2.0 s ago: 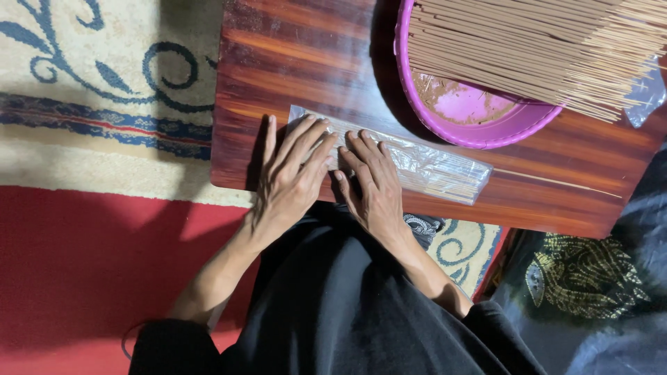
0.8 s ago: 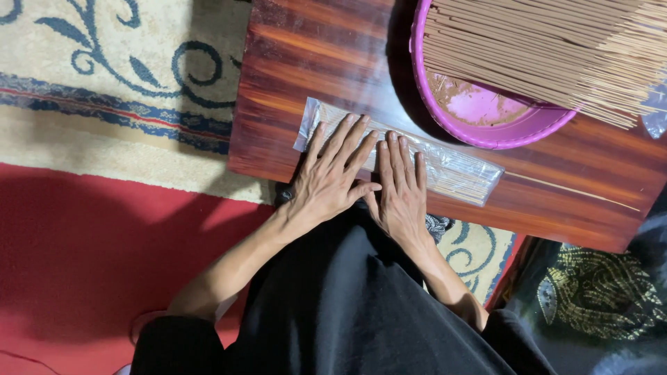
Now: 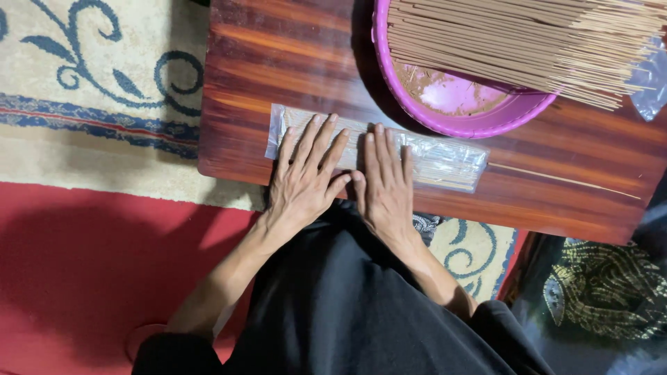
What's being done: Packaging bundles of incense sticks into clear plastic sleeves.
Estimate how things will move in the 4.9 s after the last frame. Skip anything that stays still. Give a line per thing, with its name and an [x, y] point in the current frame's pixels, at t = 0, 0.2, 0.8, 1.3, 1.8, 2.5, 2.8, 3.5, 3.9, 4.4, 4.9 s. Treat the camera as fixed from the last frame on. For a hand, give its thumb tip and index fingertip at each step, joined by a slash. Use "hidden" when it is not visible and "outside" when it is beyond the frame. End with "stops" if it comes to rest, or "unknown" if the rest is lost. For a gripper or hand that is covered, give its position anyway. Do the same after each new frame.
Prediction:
single incense stick: [564, 180] [564, 180] [564, 180] [564, 180] [564, 180] [564, 180] [564, 180] [564, 180] [564, 180] [564, 180] [559, 196]
left hand: [354, 174]/[348, 130] [350, 171]/[347, 132] [349, 170]/[351, 133] [338, 173]/[316, 125] [296, 156]/[271, 119] [341, 164]/[330, 142] [345, 176]/[337, 138] [365, 197]/[361, 149] [367, 194]/[364, 152] [451, 202]/[463, 182] [515, 181]/[521, 164]
right hand: [351, 175]/[366, 136] [363, 175]/[386, 135] [353, 173]/[360, 138] [344, 171]/[354, 134] [342, 171]/[353, 133] [340, 170]/[355, 146] [343, 176]/[354, 141] [357, 178]/[376, 142] [378, 181]/[408, 145] [504, 174]/[511, 159] [513, 176]/[517, 173]

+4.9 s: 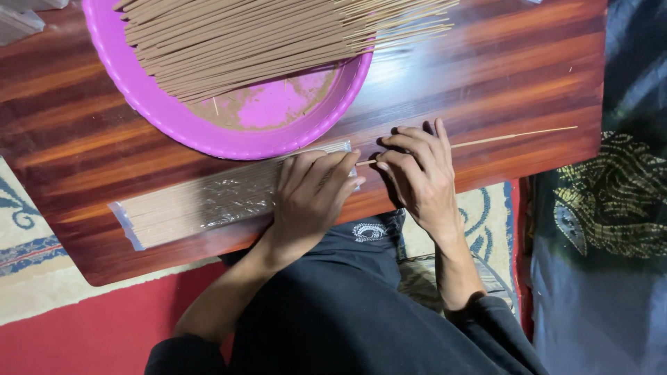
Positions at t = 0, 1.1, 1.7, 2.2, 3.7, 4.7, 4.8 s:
single incense stick: [467, 144] [456, 150] [456, 152] [449, 153] [445, 149] [430, 143] [430, 143]
left hand: [361, 174]/[358, 153] [338, 178]/[341, 180] [340, 178]/[339, 182] [335, 180]/[339, 183] [267, 202]/[269, 201] [280, 208]/[265, 187] [272, 211]/[257, 193]
right hand: [377, 159]/[379, 153] [377, 171]/[364, 173] [375, 172]/[365, 176] [365, 179]/[361, 177] [363, 171]/[359, 167] [346, 168]/[337, 165] [344, 169]/[338, 165]

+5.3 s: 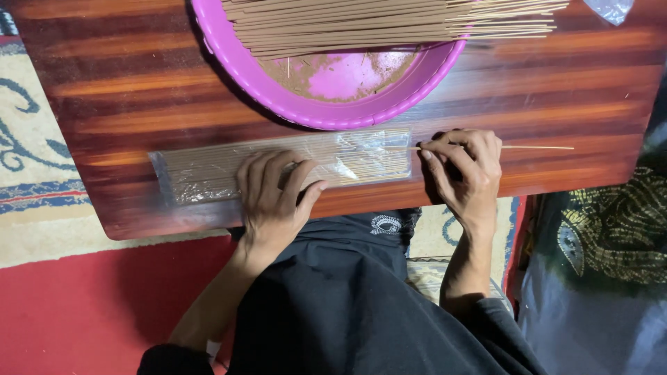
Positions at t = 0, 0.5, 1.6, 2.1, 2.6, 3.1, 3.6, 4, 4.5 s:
single incense stick: [468, 147] [444, 152] [402, 153] [396, 153] [385, 155] [355, 158] [347, 158] [334, 159] hidden
right hand: [427, 148]/[424, 145] [425, 153]/[426, 142] [420, 150]/[421, 148] [441, 147]/[444, 145] [443, 149]/[448, 145] [417, 152]/[415, 147] [426, 151]/[430, 147] [430, 146]/[435, 145] [408, 164]/[413, 157]

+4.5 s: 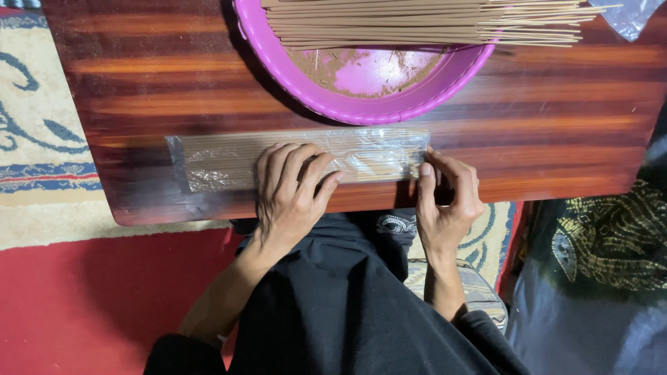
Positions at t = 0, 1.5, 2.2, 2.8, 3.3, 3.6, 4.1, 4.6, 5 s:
left hand: [341, 170]/[330, 156] [201, 174]/[201, 167] [239, 180]/[229, 163] [239, 185]/[231, 165] [237, 179]/[234, 169] [256, 181]/[252, 161] [272, 165]/[269, 167] stops
right hand: [429, 163]/[433, 156] [235, 178]/[240, 164] [248, 187]/[252, 161] [280, 186]/[290, 145] [307, 187]/[323, 141] [316, 180]/[324, 139] [300, 190]/[302, 156] [294, 191]/[292, 154] [316, 186]/[342, 137]

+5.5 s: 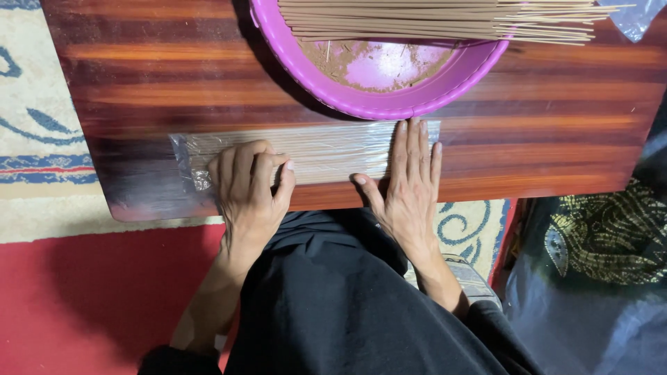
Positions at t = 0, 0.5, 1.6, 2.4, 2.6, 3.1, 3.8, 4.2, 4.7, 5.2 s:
left hand: [284, 159]/[282, 160] [286, 159]/[284, 160] [285, 163]/[282, 168] [284, 163]/[279, 170] [280, 164]/[278, 168] [269, 194]/[259, 159] [275, 196]/[241, 148] [299, 197]/[268, 145] [287, 205]/[246, 155] [283, 201]/[248, 152]
right hand: [351, 175]/[400, 124] [379, 176]/[423, 127] [370, 179]/[418, 130] [392, 173]/[429, 132] [311, 186]/[309, 145] [293, 177]/[301, 133] stops

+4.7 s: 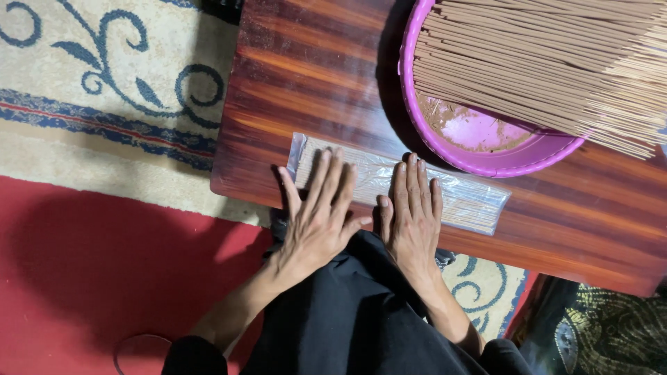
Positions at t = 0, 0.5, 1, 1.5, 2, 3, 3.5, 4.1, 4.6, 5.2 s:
clear plastic sleeve filled with incense sticks: [396, 185] [396, 185] [396, 185] [396, 185] [396, 185] [396, 185] [396, 185] [347, 174] [276, 141] [280, 102]
left hand: [375, 218]/[357, 166] [377, 212]/[362, 164] [395, 216]/[392, 172] [439, 229]/[447, 186] [441, 225]/[447, 185] [442, 226]/[447, 181] [441, 226]/[449, 185] [335, 191]/[330, 153] [244, 171]/[232, 148] [245, 145]/[242, 126]
right hand: [380, 198]/[400, 163] [380, 197]/[400, 163] [418, 208]/[444, 174] [450, 217]/[476, 187] [513, 220]/[516, 211] [498, 215]/[513, 201] [498, 221]/[501, 212] [348, 205]/[373, 165] [292, 155]/[285, 117] [266, 117]/[274, 68]

